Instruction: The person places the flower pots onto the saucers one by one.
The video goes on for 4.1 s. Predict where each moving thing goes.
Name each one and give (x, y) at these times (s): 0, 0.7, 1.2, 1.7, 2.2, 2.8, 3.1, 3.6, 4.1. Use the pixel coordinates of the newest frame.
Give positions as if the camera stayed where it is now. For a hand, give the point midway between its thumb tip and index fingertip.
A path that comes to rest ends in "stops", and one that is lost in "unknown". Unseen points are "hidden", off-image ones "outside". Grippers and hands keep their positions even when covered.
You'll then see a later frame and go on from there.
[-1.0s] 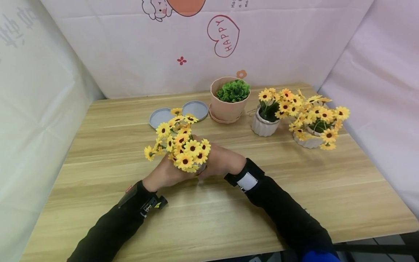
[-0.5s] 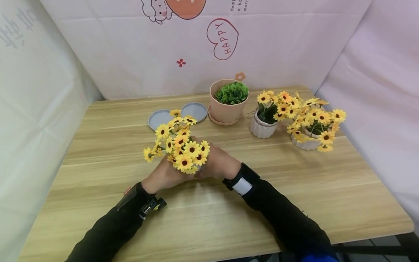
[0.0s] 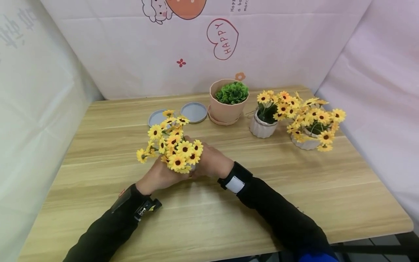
white pot with yellow flowers: (178, 153) (160, 154) (146, 154) (131, 150) (122, 142) (117, 131) (116, 128) (116, 123) (116, 124)
left hand: (195, 162) (179, 161) (166, 163) (154, 159) (148, 154) (141, 144) (140, 141) (138, 135) (135, 133)
right hand: (190, 159) (175, 161) (163, 163) (153, 162) (147, 158) (142, 150) (140, 147) (137, 142) (138, 132)

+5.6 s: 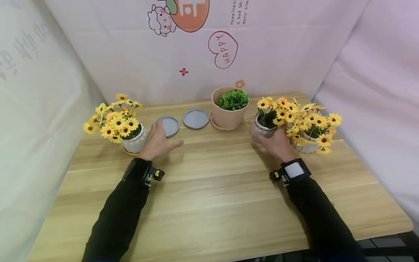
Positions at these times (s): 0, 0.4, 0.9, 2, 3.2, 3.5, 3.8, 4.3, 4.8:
gray round saucer: (168, 127) (169, 126) (169, 126) (172, 127) (183, 134) (186, 137) (190, 140) (196, 144) (201, 149)
left hand: (175, 129) (174, 121) (172, 122) (175, 124) (185, 132) (189, 135) (193, 138) (199, 142) (203, 147)

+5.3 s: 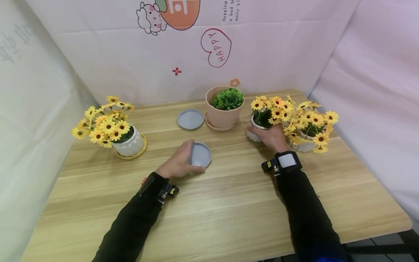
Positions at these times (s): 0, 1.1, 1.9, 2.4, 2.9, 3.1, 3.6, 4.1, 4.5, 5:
gray round saucer: (199, 155) (207, 162) stops
ribbed white pot with yellow and orange flowers: (264, 119) hidden (264, 119) (264, 119) (263, 120) (263, 120) (263, 120) (261, 121) (258, 121) (256, 122)
left hand: (202, 153) (211, 160) unknown

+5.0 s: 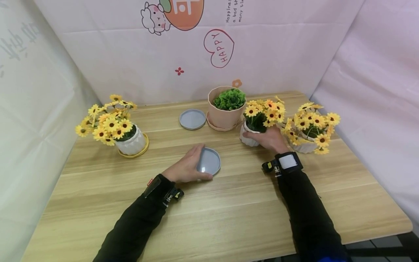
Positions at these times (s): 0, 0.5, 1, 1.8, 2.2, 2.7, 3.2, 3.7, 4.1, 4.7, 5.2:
ribbed white pot with yellow and orange flowers: (257, 122) (256, 122) (254, 123) (253, 123) (250, 124) (247, 126) (244, 127) (243, 127) (240, 129) (235, 132) (231, 133)
right hand: (262, 128) (261, 130) (258, 129) (256, 129) (254, 130) (249, 129) (245, 130) (243, 131) (240, 132) (235, 133) (231, 135)

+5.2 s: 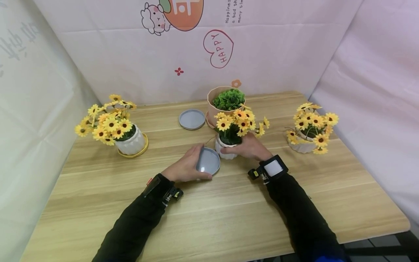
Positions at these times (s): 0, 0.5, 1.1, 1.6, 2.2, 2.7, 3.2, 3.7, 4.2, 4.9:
gray round saucer: (208, 162) (207, 162) (207, 161) (205, 166) (205, 170) (205, 170) (204, 170) (204, 173) (204, 173) (195, 168)
ribbed white pot with yellow and orange flowers: (230, 133) (230, 132) (226, 133) (217, 141) (209, 146) (207, 148) (206, 148) (207, 150) (207, 150) (197, 146)
right hand: (230, 135) (230, 134) (226, 132) (212, 141) (204, 149) (203, 150) (202, 151) (207, 158) (207, 160) (199, 154)

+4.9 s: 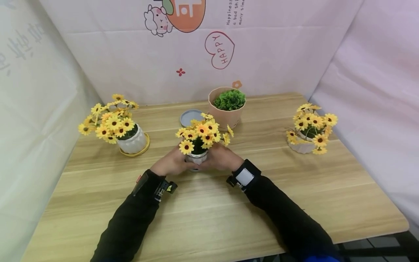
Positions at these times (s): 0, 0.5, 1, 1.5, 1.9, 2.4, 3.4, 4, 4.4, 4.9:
gray round saucer: (196, 167) (186, 163) (179, 158) (171, 155) (167, 153) (162, 151) (153, 149) (150, 148) stops
ribbed white pot with yellow and orange flowers: (198, 145) (187, 141) (178, 137) (170, 133) (165, 132) (160, 130) (151, 127) stops
left hand: (204, 154) (193, 151) (184, 146) (176, 146) (170, 142) (164, 140) (157, 138) (154, 138) (153, 137) (148, 134)
right hand: (199, 153) (189, 149) (182, 147) (178, 148) (175, 147) (170, 143) (160, 138) (159, 140) (159, 140) (159, 136)

